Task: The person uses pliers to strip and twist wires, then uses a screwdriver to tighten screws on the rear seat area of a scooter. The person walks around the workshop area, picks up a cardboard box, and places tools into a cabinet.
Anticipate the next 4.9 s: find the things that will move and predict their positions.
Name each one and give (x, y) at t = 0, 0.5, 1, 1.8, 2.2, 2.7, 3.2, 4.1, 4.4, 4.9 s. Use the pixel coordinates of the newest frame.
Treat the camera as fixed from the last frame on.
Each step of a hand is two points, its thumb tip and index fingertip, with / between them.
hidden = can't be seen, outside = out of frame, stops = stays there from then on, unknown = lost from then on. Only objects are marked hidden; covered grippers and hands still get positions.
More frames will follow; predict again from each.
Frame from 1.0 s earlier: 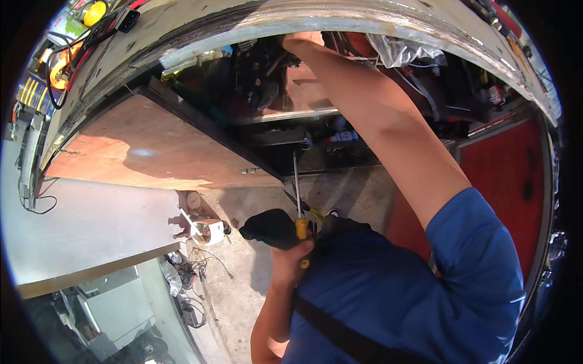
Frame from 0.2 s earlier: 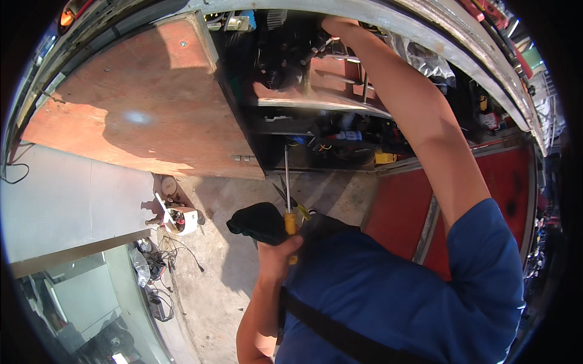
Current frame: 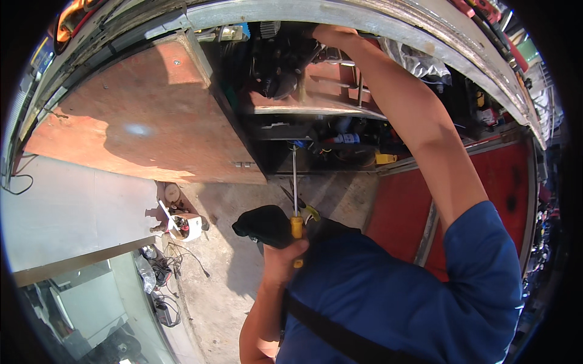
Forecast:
yellow-handled screwdriver: (296, 216) (308, 198) (341, 187) (359, 200) (364, 195) (392, 194) (402, 132) hidden hidden hidden
yellow and black pliers: (306, 207) (321, 193) (347, 169) (423, 167) (420, 135) (420, 135) hidden hidden hidden hidden
dark green cloth: (264, 226) (275, 207) (296, 197) (321, 198) (329, 195) (350, 191) (343, 190) (293, 265) (219, 326) outside
left hand: (307, 244)/(301, 229) (314, 240)/(318, 209) (347, 218)/(334, 196) (359, 233)/(353, 211) (367, 224)/(359, 206) (371, 217)/(368, 197) (360, 216)/(358, 196) (292, 294)/(285, 281) (243, 341)/(229, 329) outside
right hand: (308, 16)/(311, 10) (336, 184)/(327, 166) (344, 179)/(342, 163) (419, 168)/(419, 159) (406, 152)/(406, 148) (389, 205)/(386, 204) (399, 132)/(408, 124) (301, 258)/(280, 235) (210, 316)/(192, 315) outside

